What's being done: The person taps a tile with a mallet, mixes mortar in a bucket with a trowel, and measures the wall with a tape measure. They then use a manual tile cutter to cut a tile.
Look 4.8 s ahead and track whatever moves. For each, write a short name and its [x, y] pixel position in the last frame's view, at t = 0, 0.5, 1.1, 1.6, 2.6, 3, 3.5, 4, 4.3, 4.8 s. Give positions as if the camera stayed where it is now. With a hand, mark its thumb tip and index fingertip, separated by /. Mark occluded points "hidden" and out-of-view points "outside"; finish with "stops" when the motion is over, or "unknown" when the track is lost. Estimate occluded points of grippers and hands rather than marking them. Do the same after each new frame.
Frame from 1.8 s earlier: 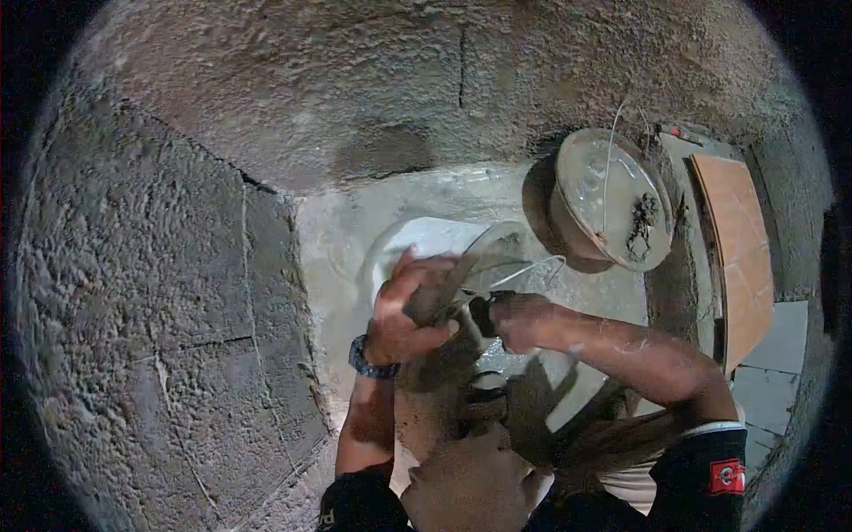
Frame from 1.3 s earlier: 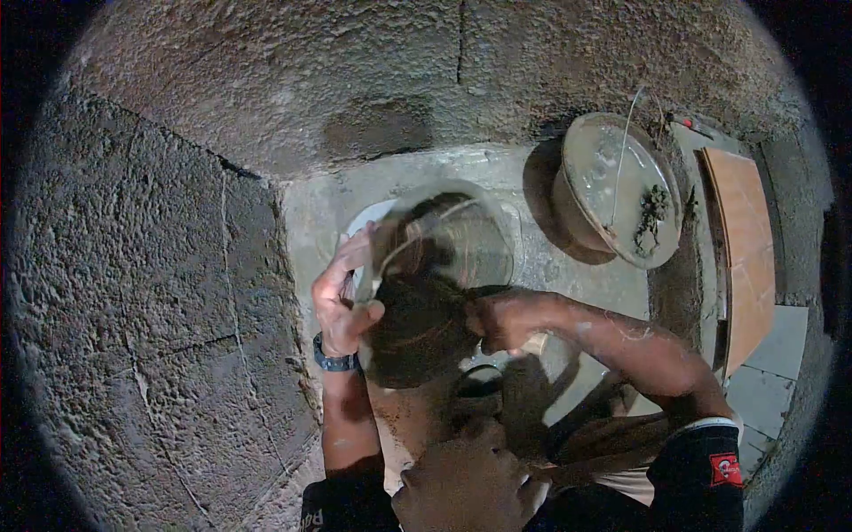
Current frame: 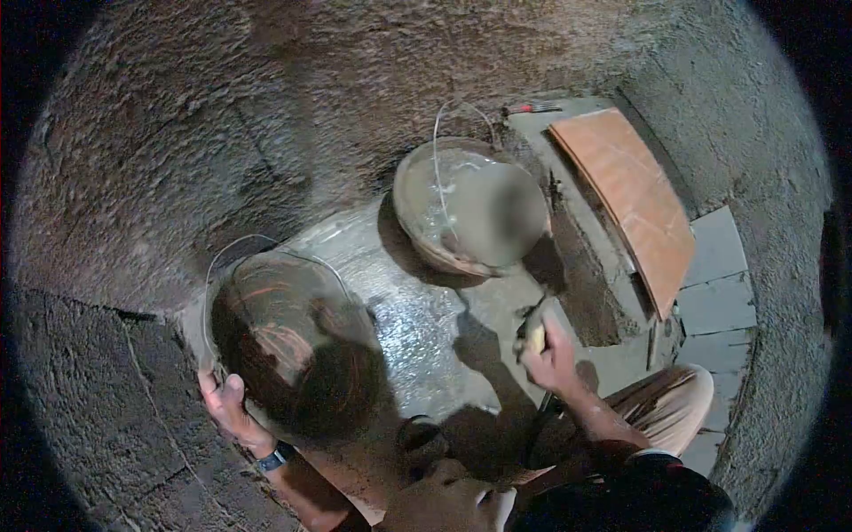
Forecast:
mortar bucket with orange scrape marks: [296, 346] [318, 324] [298, 345] [306, 339] [296, 369] [301, 382] [306, 383] [308, 368] [274, 374] [297, 343]
trowel with wooden handle: [539, 317] [526, 307] [455, 381] [531, 310] [325, 355] [334, 375] [352, 402] [323, 426] [311, 404] [533, 287]
left hand: [230, 377]/[213, 350] [259, 330]/[240, 309] [237, 348]/[223, 322] [240, 343]/[226, 315] [246, 381]/[229, 345] [266, 409]/[248, 366] [271, 411]/[253, 365] [255, 410]/[229, 373] [226, 420]/[212, 390] [238, 374]/[226, 353]
right hand: [520, 348]/[523, 330] [522, 335]/[527, 334] [476, 380]/[468, 376] [547, 332]/[539, 359] [367, 370]/[356, 359] [375, 393]/[387, 392] [377, 414]/[387, 418] [358, 460]/[352, 448] [373, 458]/[356, 448] [505, 332]/[521, 313]

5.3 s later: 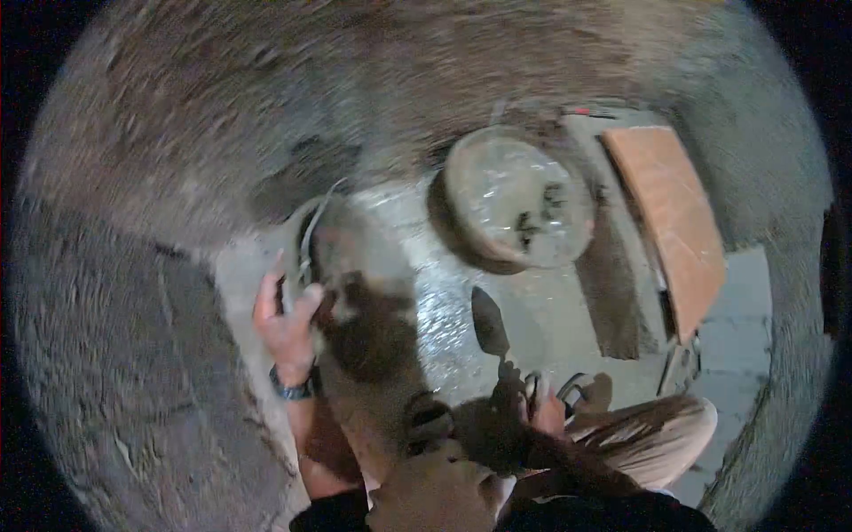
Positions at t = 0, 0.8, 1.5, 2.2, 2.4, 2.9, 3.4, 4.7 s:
mortar bucket with orange scrape marks: [357, 286] [337, 321] [355, 315] [349, 306] [346, 307] [344, 306] [376, 308] [322, 294]
trowel with wooden handle: [535, 372] [335, 348] [343, 331] [341, 335] [353, 347] [349, 352] [380, 353] [559, 302]
left hand: [314, 289]/[287, 259] [293, 318]/[292, 275] [326, 300]/[326, 258] [302, 291]/[307, 250] [299, 285]/[300, 246] [294, 285]/[298, 250] [371, 307]/[355, 267] [246, 288]/[244, 262]
right hand: [530, 394]/[537, 386] [393, 378]/[390, 366] [385, 367]/[379, 352] [385, 372]/[378, 360] [394, 373]/[387, 363] [392, 378]/[385, 369] [402, 352]/[406, 349] [542, 349]/[554, 344]

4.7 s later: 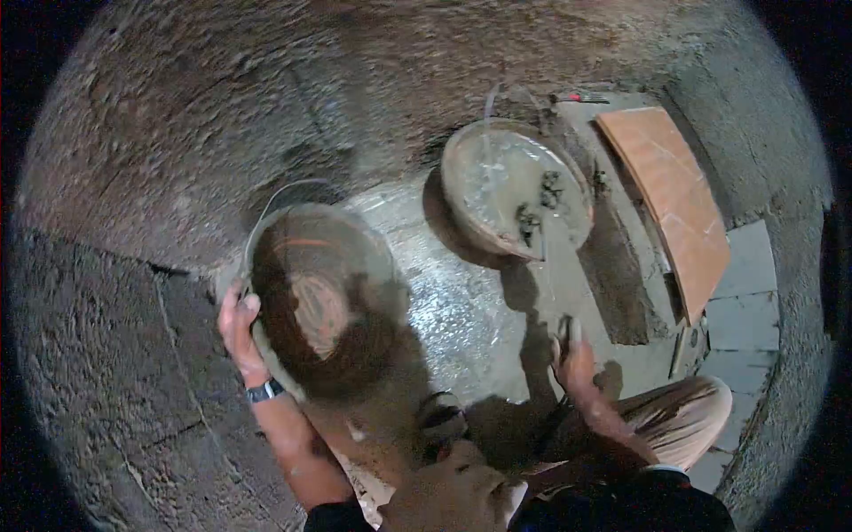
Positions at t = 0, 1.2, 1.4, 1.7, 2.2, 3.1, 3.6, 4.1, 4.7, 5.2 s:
mortar bucket with orange scrape marks: [324, 301] [341, 310] [361, 313] [392, 309] [316, 305] [338, 310] [338, 306] [360, 300] [390, 313] [386, 313]
trowel with wooden handle: [564, 293] [383, 328] [379, 291] [392, 354] [524, 294] [341, 287] [314, 335] [362, 281] [402, 296] [448, 321]
left hand: [246, 300]/[242, 274] [287, 301]/[287, 262] [325, 298]/[316, 262] [376, 295]/[354, 251] [237, 307]/[239, 282] [265, 307]/[264, 277] [261, 312]/[262, 275] [304, 288]/[300, 258] [383, 294]/[359, 247] [371, 278]/[363, 243]
right hand: [551, 342]/[562, 335] [430, 365]/[422, 345] [413, 283]/[416, 272] [425, 357]/[422, 345] [528, 369]/[519, 347] [375, 343]/[363, 328] [365, 384]/[366, 377] [397, 313]/[389, 301] [439, 309]/[454, 303] [469, 356]/[473, 367]

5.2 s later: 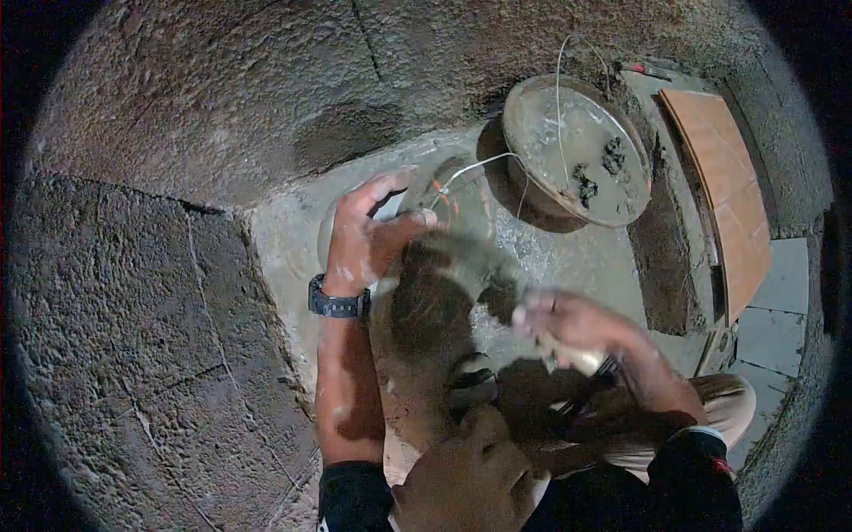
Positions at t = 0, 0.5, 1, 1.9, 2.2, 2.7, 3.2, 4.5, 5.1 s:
mortar bucket with orange scrape marks: [437, 259] [424, 236] [351, 253] [346, 278] [358, 279] [389, 259] [421, 302] outside outside
trowel with wooden handle: [499, 277] [463, 341] [597, 224] [603, 243] [624, 284] [624, 163] [660, 182] hidden hidden
left hand: [424, 219]/[418, 180] [397, 219]/[384, 199] [276, 277]/[281, 261] [274, 305]/[279, 300] [281, 306]/[287, 303] [309, 293]/[300, 282] [391, 318]/[356, 279] [629, 469]/[641, 450] [634, 489]/[644, 462]
right hand: [518, 317]/[519, 330] [518, 360]/[509, 393] [589, 261]/[600, 264] [609, 284]/[600, 305] [627, 343]/[627, 337] [657, 192]/[659, 193] [496, 267]/[501, 235] unknown

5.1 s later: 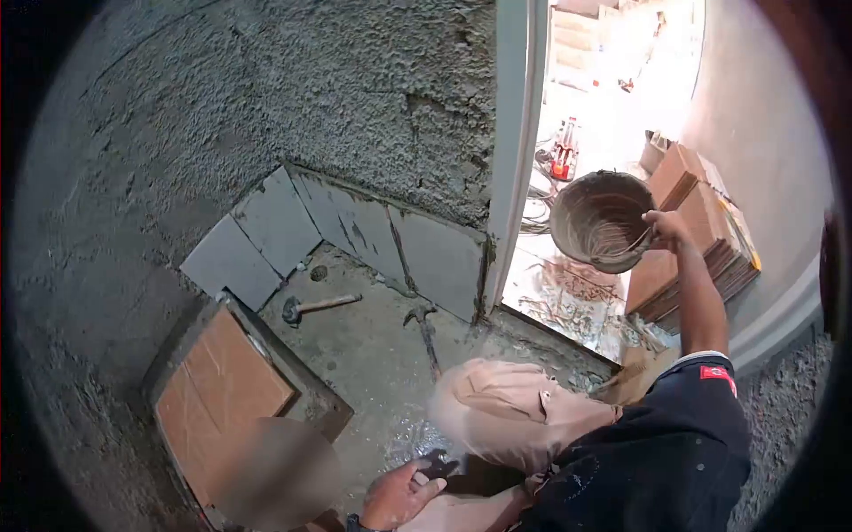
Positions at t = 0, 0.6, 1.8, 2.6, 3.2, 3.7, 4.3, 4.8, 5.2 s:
mortar bucket with orange scrape marks: [602, 222] [582, 236] [633, 147] stops
tape measure: [542, 157] [542, 157] [544, 147] [538, 160] [547, 177] [561, 190] [330, 348] [303, 342] [248, 394]
left hand: [446, 492]/[428, 470] [446, 325]/[419, 283] [499, 200]/[466, 191] [481, 197]/[447, 194] [487, 181]/[455, 168] [484, 219]/[453, 187] [301, 359]/[295, 352] [250, 418]/[246, 419] [250, 434]/[237, 429]
right hand: [644, 213]/[646, 222] [618, 235]/[611, 242] [544, 148]/[545, 147] [538, 160]/[539, 158] [560, 164]/[551, 164] [577, 162]/[560, 170] [294, 334]/[304, 333] [300, 375]/[289, 351] [233, 424]/[225, 395]

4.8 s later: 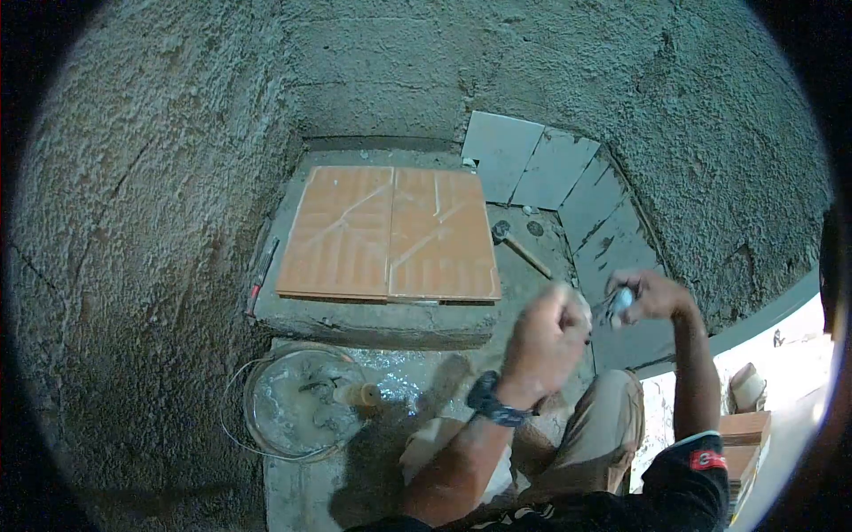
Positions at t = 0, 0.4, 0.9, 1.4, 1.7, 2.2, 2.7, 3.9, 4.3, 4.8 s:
tape measure: [619, 303] [563, 293] [467, 292] [534, 263] [556, 236] [552, 115] [489, 102] [477, 83] stops
left hand: [589, 321]/[576, 317] [554, 325]/[536, 308] [453, 316]/[433, 316] [444, 213]/[431, 208] [466, 146]/[443, 135] [467, 202]/[438, 185] [468, 201]/[441, 182] unknown
right hand: [617, 325]/[612, 300] [558, 307]/[541, 271] [464, 322]/[450, 299] [512, 288]/[505, 291] [553, 232]/[549, 237] [561, 120]/[562, 120] [494, 100]/[495, 100] [478, 88]/[482, 88] [477, 87]/[480, 86] [485, 89]/[484, 87]

